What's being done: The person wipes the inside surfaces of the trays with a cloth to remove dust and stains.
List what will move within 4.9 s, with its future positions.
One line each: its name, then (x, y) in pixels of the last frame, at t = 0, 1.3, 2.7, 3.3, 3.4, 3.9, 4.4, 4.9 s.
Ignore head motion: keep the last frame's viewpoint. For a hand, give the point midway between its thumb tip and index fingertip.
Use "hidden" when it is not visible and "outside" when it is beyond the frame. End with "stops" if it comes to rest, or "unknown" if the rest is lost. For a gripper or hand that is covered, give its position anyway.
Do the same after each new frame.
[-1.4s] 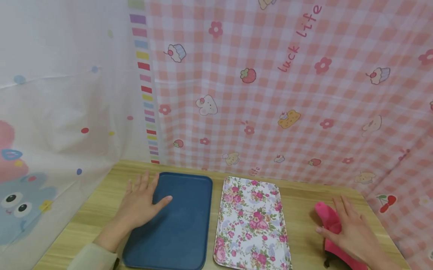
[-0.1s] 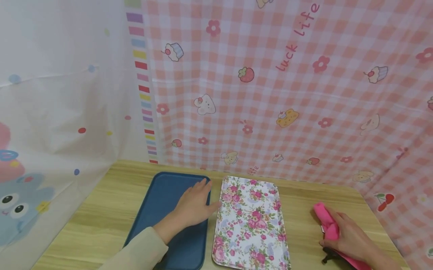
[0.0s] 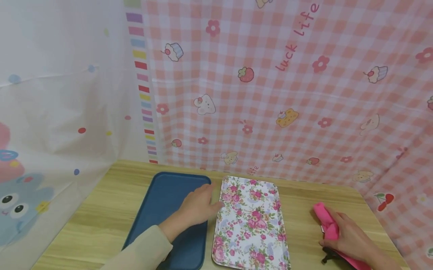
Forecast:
white floral tray: (251, 221) (251, 221) (256, 218) (256, 218) (256, 217) (257, 213) stops
pink cloth with black trim: (332, 233) (335, 235) (336, 236) (342, 231) (342, 229) (342, 216) (334, 207) (317, 200)
left hand: (218, 190) (218, 208) (232, 207) (229, 209) (229, 208) stops
right hand: (317, 220) (319, 221) (320, 220) (328, 215) (329, 212) (327, 195) (319, 185) (302, 179)

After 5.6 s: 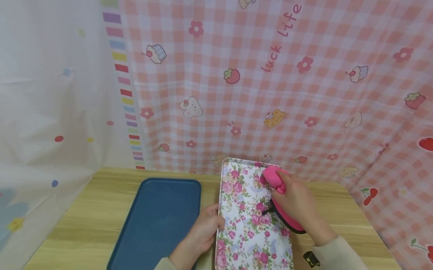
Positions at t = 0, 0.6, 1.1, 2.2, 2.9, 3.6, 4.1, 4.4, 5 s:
pink cloth with black trim: (282, 197) (281, 196) (278, 192) (261, 189) (244, 188) (244, 189) (248, 193) (254, 192) (271, 193)
right hand: (272, 178) (268, 176) (266, 172) (248, 169) (233, 170) (230, 177) (234, 183) (241, 181) (258, 178)

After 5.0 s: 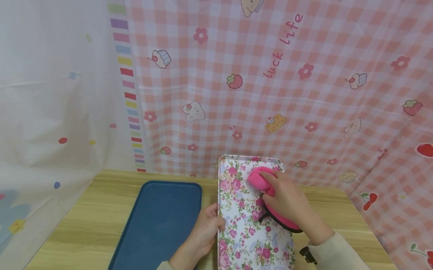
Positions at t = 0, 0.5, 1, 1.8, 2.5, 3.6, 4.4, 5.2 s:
pink cloth with black trim: (272, 197) (276, 202) (264, 204) (248, 204) (241, 204) (260, 204) (279, 211) (268, 215)
right hand: (260, 182) (264, 180) (254, 180) (239, 183) (230, 189) (247, 195) (265, 189) (256, 193)

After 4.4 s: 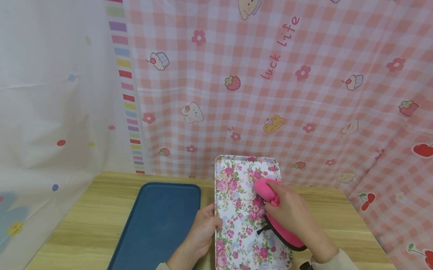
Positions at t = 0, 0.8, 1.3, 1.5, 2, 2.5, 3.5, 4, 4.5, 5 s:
pink cloth with black trim: (277, 211) (267, 216) (250, 216) (245, 215) (239, 214) (243, 213) (273, 218) (280, 224) (274, 227) (261, 229)
right hand: (264, 189) (254, 194) (241, 196) (236, 198) (228, 203) (230, 207) (260, 205) (267, 204) (263, 206) (251, 209)

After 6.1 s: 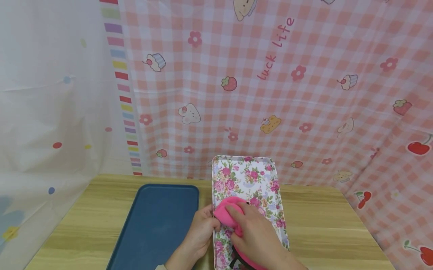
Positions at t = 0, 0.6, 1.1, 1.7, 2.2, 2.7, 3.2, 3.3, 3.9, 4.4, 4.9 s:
white floral tray: (248, 214) (246, 211) (245, 208) stops
pink cloth with black trim: (238, 228) (252, 226) (267, 227) (277, 230) (268, 232) (249, 236) (238, 239) (237, 240) (257, 237) (273, 236) (278, 241)
right hand: (229, 216) (241, 217) (253, 215) (263, 213) (255, 216) (239, 225) (231, 234) (230, 236) (247, 233) (262, 230) (269, 236)

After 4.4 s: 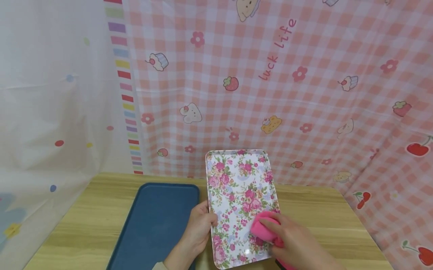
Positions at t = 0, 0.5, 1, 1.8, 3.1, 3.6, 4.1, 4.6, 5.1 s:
pink cloth with black trim: (273, 235) (278, 240) (273, 246) (244, 250) (238, 236) (240, 220) (240, 210) (239, 197) (237, 184)
right hand: (262, 229) (269, 235) (267, 246) (236, 251) (231, 237) (232, 218) (229, 206) (227, 191) (224, 178)

